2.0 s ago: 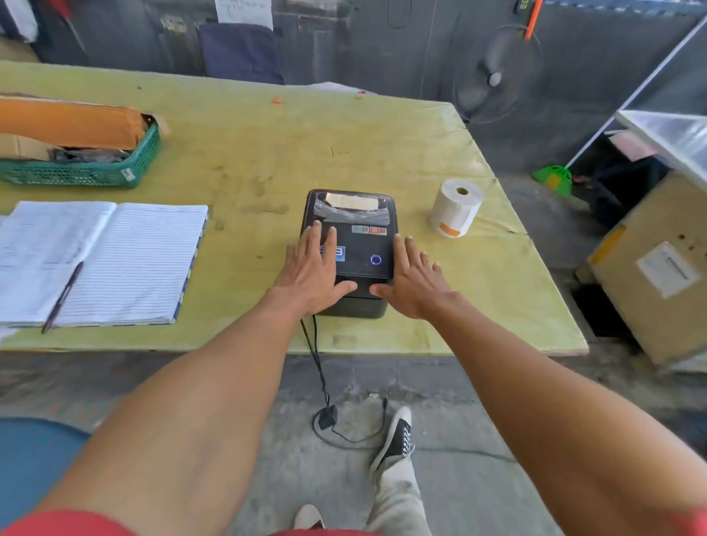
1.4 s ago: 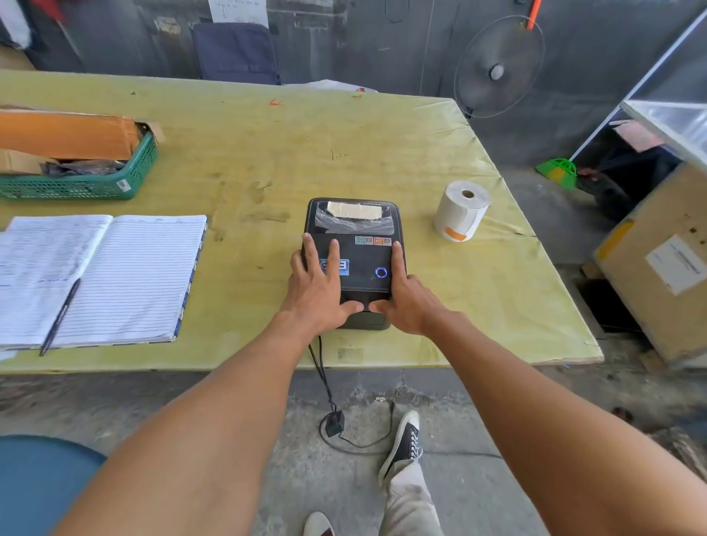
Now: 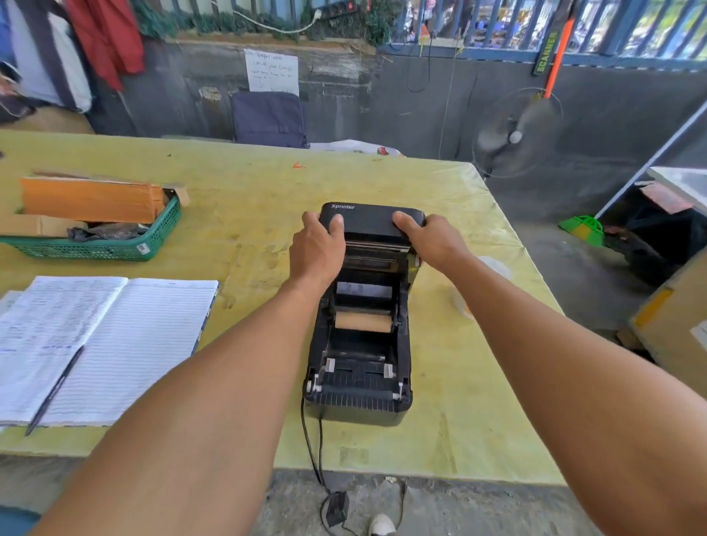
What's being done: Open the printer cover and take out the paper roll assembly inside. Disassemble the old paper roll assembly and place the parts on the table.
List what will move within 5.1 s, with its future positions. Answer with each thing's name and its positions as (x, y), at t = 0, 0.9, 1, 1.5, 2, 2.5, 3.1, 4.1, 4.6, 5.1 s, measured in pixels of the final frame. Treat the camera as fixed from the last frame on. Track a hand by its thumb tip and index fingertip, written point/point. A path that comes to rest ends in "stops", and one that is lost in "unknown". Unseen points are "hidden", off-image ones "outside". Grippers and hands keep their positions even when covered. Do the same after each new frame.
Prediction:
brown cardboard core: (362, 322) (362, 322) (362, 322) (363, 319) (366, 299) (457, 339) (494, 367) (474, 362) (474, 365) (502, 349)
black plastic spindle: hidden hidden hidden (397, 317) (400, 299) (494, 347) (525, 371) (561, 378) (520, 405) (520, 405)
black plastic end plate: (394, 323) (394, 323) (394, 323) (395, 318) (399, 299) (498, 346) (550, 389) (554, 401) stops
black plastic end plate: (331, 319) (331, 319) (331, 319) (332, 315) (335, 295) (417, 317) (457, 347) (437, 358) (438, 364) (464, 348)
left hand: (332, 214)/(315, 220) (326, 207)/(315, 231) (312, 221)/(310, 237) (333, 331)/(332, 308) (343, 300)/(336, 304) (433, 320)/(431, 322) (470, 351)/(470, 355) (449, 355)/(451, 361) (450, 357)/(451, 363) (477, 344)/(480, 352)
right hand: (396, 210)/(414, 231) (411, 205)/(415, 239) (410, 222)/(413, 250) (393, 331)/(397, 305) (389, 306)/(394, 291) (489, 341)/(483, 344) (545, 403)/(559, 401) (572, 351)/(558, 348) (520, 359)/(521, 358) (515, 341)/(509, 349)

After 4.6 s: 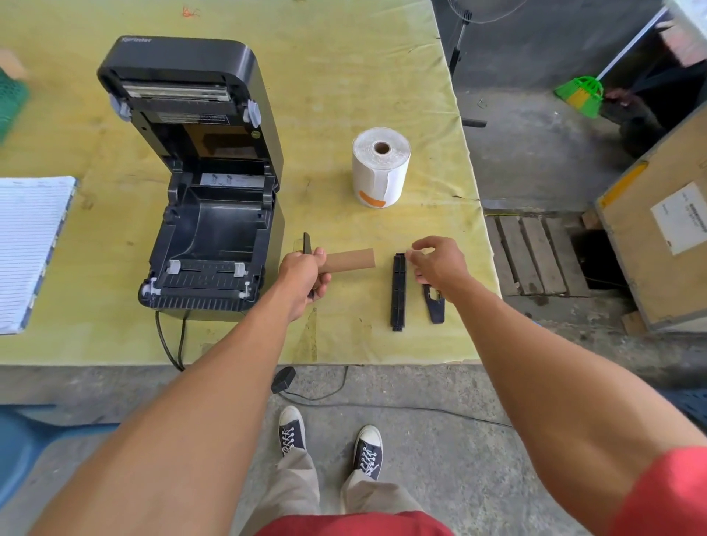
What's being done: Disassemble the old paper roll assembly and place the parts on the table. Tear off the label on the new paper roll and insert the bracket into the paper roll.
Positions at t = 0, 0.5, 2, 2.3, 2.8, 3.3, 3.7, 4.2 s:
brown cardboard core: (346, 261) (369, 242) (362, 289) stops
black plastic end plate: (308, 261) (332, 243) (328, 286) stops
orange sticker label: (371, 200) (371, 200) (371, 200) (371, 200) (371, 200) (375, 202) (392, 190) (395, 169)
left hand: (323, 253)/(324, 260) (347, 238)/(350, 246) (332, 292)/(316, 278) (330, 289)/(315, 277) (339, 181)/(343, 168) (372, 173)/(379, 151) (394, 149)/(371, 148) (353, 141)/(358, 165)
right hand: (407, 251)/(413, 250) (382, 233)/(383, 241) (346, 268)/(365, 259) (346, 265)/(370, 257) (377, 233)/(402, 222) (391, 201)/(410, 185) (425, 176)/(411, 176) (403, 153)/(401, 153)

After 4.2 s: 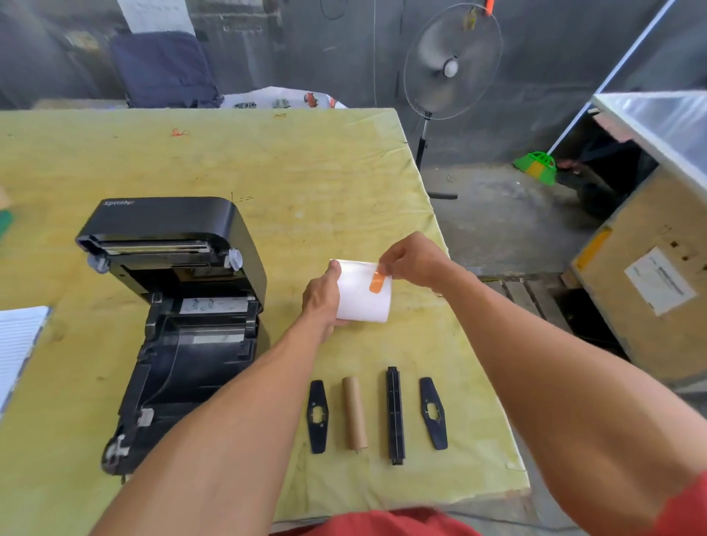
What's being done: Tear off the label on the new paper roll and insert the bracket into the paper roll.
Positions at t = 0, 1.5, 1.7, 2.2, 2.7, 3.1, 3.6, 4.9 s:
white paper roll: (361, 292) (352, 281) (352, 277) (357, 271) (357, 267) (353, 269) (348, 279) (339, 298)
orange sticker label: (378, 281) (390, 262) (396, 279) (412, 314) stops
left hand: (334, 261)/(341, 279) (322, 253)/(331, 272) (321, 251)/(330, 268) (328, 245)/(336, 262) (330, 243)/(338, 257) (325, 244)/(333, 258) (315, 244)/(328, 266) (314, 274)/(313, 281)
right hand: (384, 269)/(382, 268) (395, 251)/(401, 252) (398, 272)/(405, 267) (413, 314)/(410, 306) (415, 324)/(417, 306) (400, 280)/(408, 271) (355, 285)/(362, 285) (395, 372)/(402, 358)

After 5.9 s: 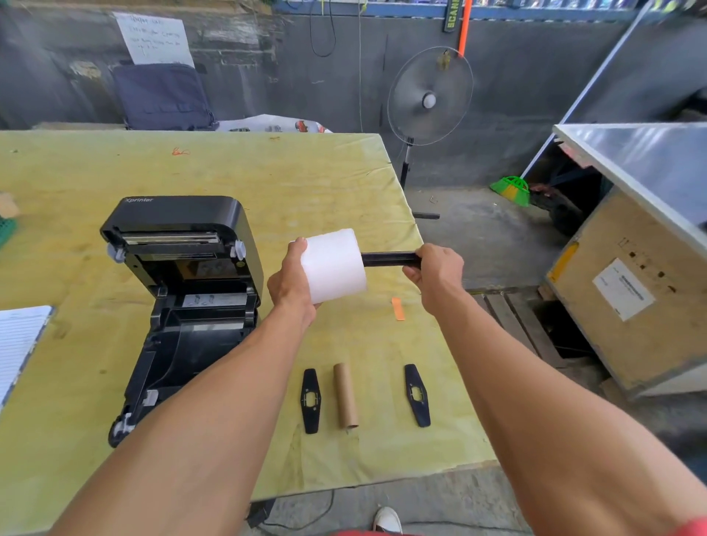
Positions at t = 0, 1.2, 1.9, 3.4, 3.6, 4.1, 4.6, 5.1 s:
white paper roll: (333, 265) (343, 290) (335, 281) (332, 276) stops
black plastic spindle: (389, 260) (378, 291) (371, 279) (368, 273) stops
black plastic end plate: (416, 395) (418, 397) (395, 291) (372, 273) (371, 272) (369, 273) stops
left hand: (308, 239)/(309, 258) (324, 262)/(314, 280) (315, 254)/(310, 271) (311, 248)/(310, 262) stops
right hand: (421, 258)/(418, 254) (405, 387)/(420, 368) (394, 276)/(396, 276) (375, 276)/(370, 267) (369, 276)/(368, 266) (366, 283)/(369, 266) (365, 287)/(368, 269) (369, 276)/(367, 268)

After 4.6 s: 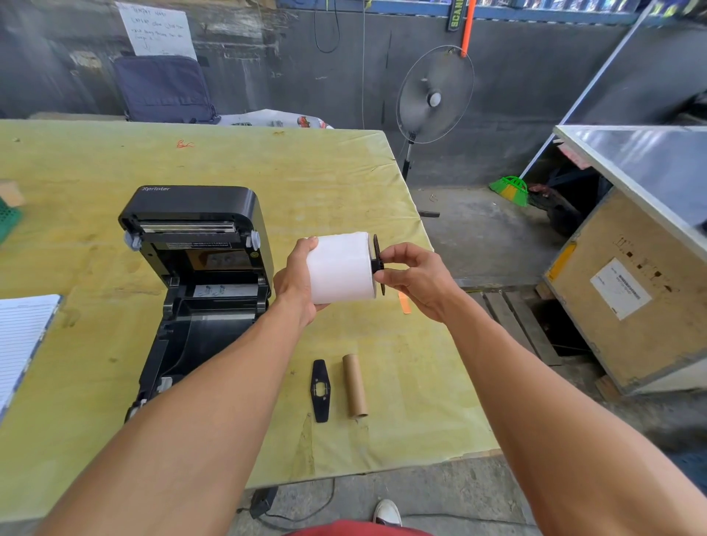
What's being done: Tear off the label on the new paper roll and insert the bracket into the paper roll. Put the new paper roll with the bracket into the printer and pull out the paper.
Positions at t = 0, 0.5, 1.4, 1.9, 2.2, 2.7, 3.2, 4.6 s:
white paper roll: (340, 267) (344, 267) (355, 272) (368, 278) (376, 283) (382, 292) (360, 284) (283, 298)
black plastic spindle: (376, 265) (379, 266) (346, 275) (328, 281) (339, 289) (344, 297) hidden hidden
black plastic end plate: (379, 265) (376, 266) (387, 249) (402, 256) (408, 259) (416, 268) (395, 258) hidden
black plastic end plate: (320, 390) (320, 390) (320, 390) (320, 390) (320, 390) (321, 386) (317, 288) hidden
left hand: (322, 240)/(321, 254) (324, 239)/(324, 254) (336, 248)/(331, 270) (329, 248)/(344, 274) (331, 363)/(313, 359) (325, 384)/(320, 384) (316, 291)/(324, 294) (268, 297)/(262, 296)
right hand: (377, 278)/(381, 261) (381, 268)/(379, 260) (362, 248)/(380, 267) (380, 258)/(388, 275) (387, 263)/(395, 279) (393, 273)/(402, 288) (372, 261)/(383, 279) (292, 290)/(320, 292)

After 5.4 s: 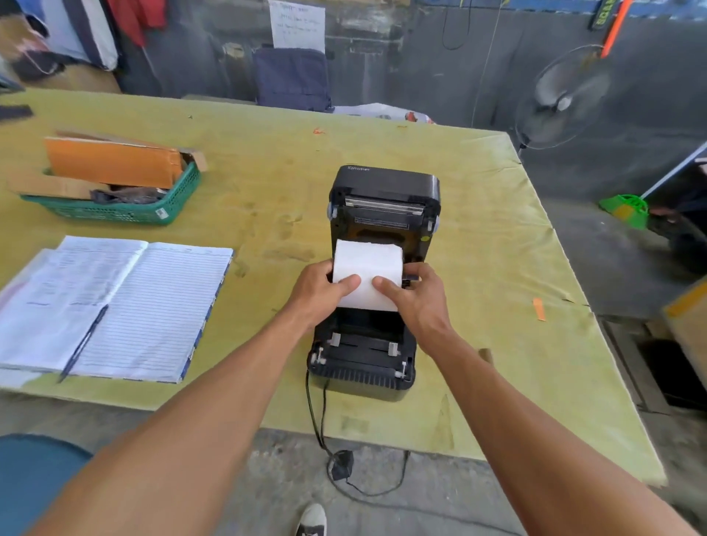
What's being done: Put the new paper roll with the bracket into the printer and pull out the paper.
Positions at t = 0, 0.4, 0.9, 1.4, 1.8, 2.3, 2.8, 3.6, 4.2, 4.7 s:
white paper roll: (368, 275) (369, 281) (376, 279) (371, 287) (372, 296) stops
left hand: (357, 276)/(353, 267) (358, 287)/(355, 277) (365, 287)/(357, 277) (360, 296)/(351, 282) (361, 303)/(353, 293) (348, 307)/(340, 276) (355, 291)/(348, 261) (349, 301)/(355, 279) (338, 313)/(353, 295) (333, 323)/(345, 322)
right hand: (372, 276)/(400, 267) (371, 283)/(399, 277) (378, 280)/(400, 274) (373, 290)/(395, 285) (374, 298)/(394, 296) (373, 301)/(412, 282) (372, 305)/(394, 272) (373, 311)/(386, 282) (378, 322)/(384, 306) (392, 344)/(389, 342)

